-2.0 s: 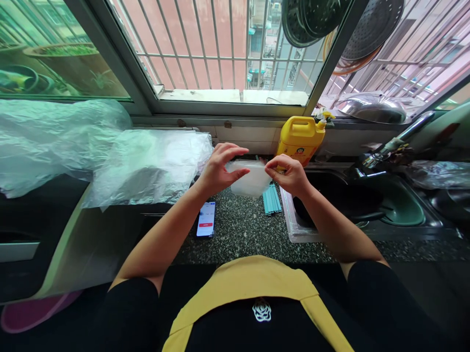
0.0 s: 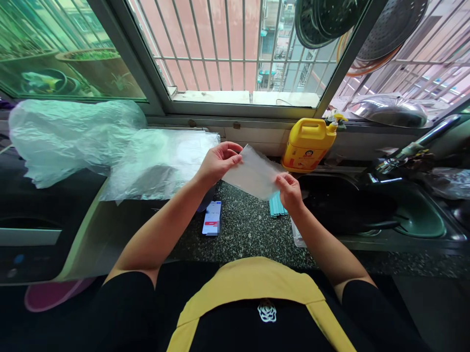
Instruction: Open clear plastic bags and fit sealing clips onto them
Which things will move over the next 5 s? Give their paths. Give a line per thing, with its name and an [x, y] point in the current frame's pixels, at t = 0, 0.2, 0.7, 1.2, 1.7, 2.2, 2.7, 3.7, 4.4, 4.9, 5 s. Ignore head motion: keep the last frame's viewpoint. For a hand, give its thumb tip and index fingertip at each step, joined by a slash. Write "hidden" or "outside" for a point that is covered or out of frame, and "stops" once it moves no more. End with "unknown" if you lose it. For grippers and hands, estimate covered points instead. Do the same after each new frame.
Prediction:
small clear plastic bag: [253, 173] [254, 174] [255, 176] [256, 176] [264, 174] [254, 195] [260, 186] [262, 184] [260, 180] [249, 188] [238, 187]
left hand: [242, 157]/[244, 152] [241, 158]/[244, 144] [245, 167]/[251, 147] [237, 157]/[244, 151] [253, 177]/[251, 178] [257, 185]/[256, 187] [248, 187]/[247, 185] [260, 172]/[254, 173] [263, 172]/[261, 160] [242, 180]/[238, 179] [232, 179]/[229, 178]
right hand: [277, 175]/[277, 182] [278, 175]/[278, 182] [275, 177]/[275, 170] [266, 176]/[266, 176] [286, 167]/[284, 156] [265, 162]/[253, 156] [272, 168]/[275, 168] [271, 168]/[269, 169] [260, 170]/[262, 154] [246, 176]/[244, 165] [241, 186]/[237, 181]

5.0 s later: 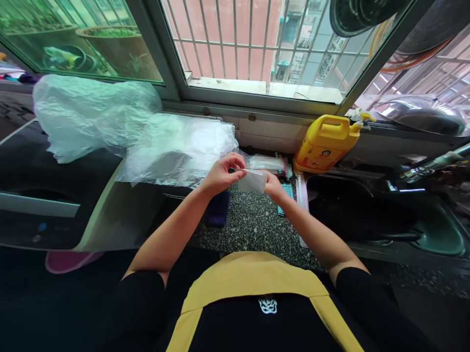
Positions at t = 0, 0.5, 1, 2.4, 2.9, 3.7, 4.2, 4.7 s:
small clear plastic bag: [253, 181] [242, 183] [249, 186] [271, 201] [273, 205] [270, 201] [271, 200] [268, 196]
left hand: [248, 173]/[244, 171] [237, 174]/[233, 172] [248, 175]/[243, 173] [232, 205]/[230, 196] [272, 197]/[270, 198] [270, 189]/[264, 192] [271, 187]/[264, 190] [264, 182]/[258, 185]
right hand: [252, 181]/[248, 175] [235, 206]/[227, 202] [259, 178]/[260, 176] [279, 193]/[282, 197] [282, 197]/[284, 201] [284, 194]/[285, 197] [280, 193]/[281, 192] [273, 209]/[275, 214]

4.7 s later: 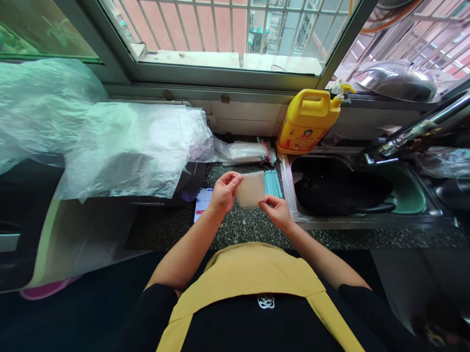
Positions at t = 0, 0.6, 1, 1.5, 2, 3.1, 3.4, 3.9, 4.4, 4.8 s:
small clear plastic bag: [250, 190] [255, 199] [256, 197] [249, 204] [243, 200] [244, 205] [247, 202] [246, 206] [248, 206] [244, 197]
teal sealing clip: hidden hidden hidden hidden hidden [283, 173] [262, 179] [249, 186] [252, 184] [254, 187]
left hand: [244, 176]/[239, 179] [252, 189]/[249, 190] [252, 192]/[248, 195] [246, 198]/[242, 201] [239, 195]/[235, 199] [241, 199]/[238, 202] [245, 196]/[241, 199] [246, 197]/[242, 201] [245, 204]/[247, 190] [236, 197]/[242, 195]
right hand: [258, 202]/[261, 206] [265, 186]/[267, 189] [265, 189]/[267, 192] [266, 191]/[266, 194] [280, 188]/[280, 189] [284, 184]/[285, 185] [266, 191]/[267, 192] [255, 200]/[258, 199] [255, 201]/[258, 200] [260, 199]/[261, 199]

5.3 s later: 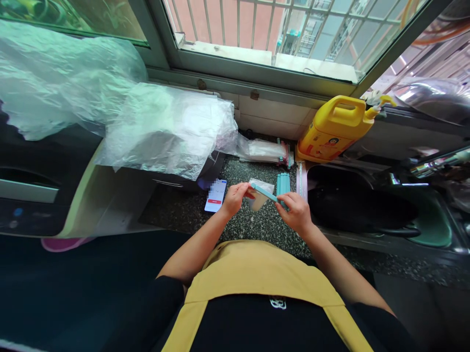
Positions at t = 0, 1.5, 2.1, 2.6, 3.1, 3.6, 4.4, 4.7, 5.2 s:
small clear plastic bag: [259, 196] [260, 209] [259, 210] [258, 211] [257, 213] [257, 213] [255, 212] [254, 209] [251, 206]
teal sealing clip: [267, 195] [270, 202] [270, 203] [268, 203] [268, 204] [268, 203] [271, 201] [275, 201] [282, 203]
left hand: [250, 182]/[256, 190] [259, 190]/[258, 200] [258, 190]/[258, 201] [256, 190]/[256, 201] [256, 190]/[255, 200] [255, 189]/[254, 200] [251, 187]/[250, 197] [250, 186]/[248, 196] [244, 183]/[244, 192]
right hand: [277, 201]/[275, 201] [277, 209]/[276, 207] [276, 210]/[275, 209] [275, 210]/[275, 210] [275, 210]/[276, 209] [275, 209]/[276, 208] [277, 207]/[277, 203] [282, 206]/[282, 203] [289, 205]/[289, 204]

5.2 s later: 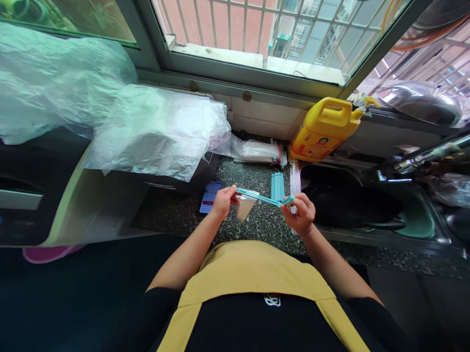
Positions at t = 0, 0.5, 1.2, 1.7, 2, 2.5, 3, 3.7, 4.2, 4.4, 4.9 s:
small clear plastic bag: [246, 206] [242, 204] [232, 203] [236, 204] [239, 203] [245, 193] [253, 195] [252, 191] [249, 187] [249, 184] [253, 189]
teal sealing clip: [276, 201] [277, 201] [261, 202] [273, 203] [276, 202] [287, 198] [287, 194] [280, 194] stops
left hand: [239, 183]/[239, 192] [234, 183]/[235, 192] [227, 188]/[228, 196] [230, 187]/[232, 196] [234, 186]/[236, 193] [240, 187]/[240, 190] [246, 196]/[249, 194] [246, 184]/[238, 178] [241, 185]/[236, 182] [241, 185]/[237, 179] [245, 190]/[242, 184]
right hand: [282, 203]/[282, 202] [284, 203]/[284, 201] [270, 204]/[269, 204] [277, 204]/[276, 204] [273, 204]/[271, 202] [281, 200]/[280, 196] [282, 195]/[281, 192] [277, 195]/[275, 193] [272, 194]/[271, 191] [272, 195]/[271, 192] [275, 196]/[274, 194]

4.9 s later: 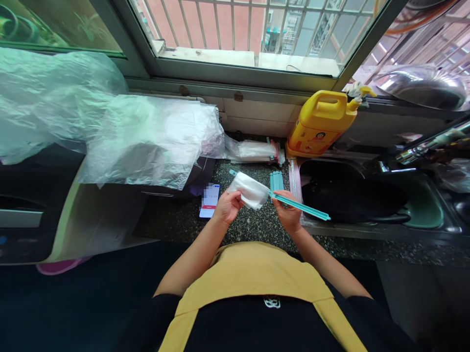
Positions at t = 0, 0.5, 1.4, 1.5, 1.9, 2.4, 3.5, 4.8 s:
small clear plastic bag: [250, 191] [249, 194] [249, 197] [250, 197] [252, 198] [253, 200] [249, 202] [249, 203]
teal sealing clip: [276, 197] [276, 197] [276, 201] [276, 201] [277, 201] [278, 203] [275, 204] [250, 194]
right hand: [273, 197]/[271, 194] [272, 199]/[271, 196] [270, 201]/[269, 198] [270, 201]/[270, 199] [271, 202]/[271, 199] [272, 203]/[271, 201] [272, 204]/[270, 201] [269, 206]/[261, 199]

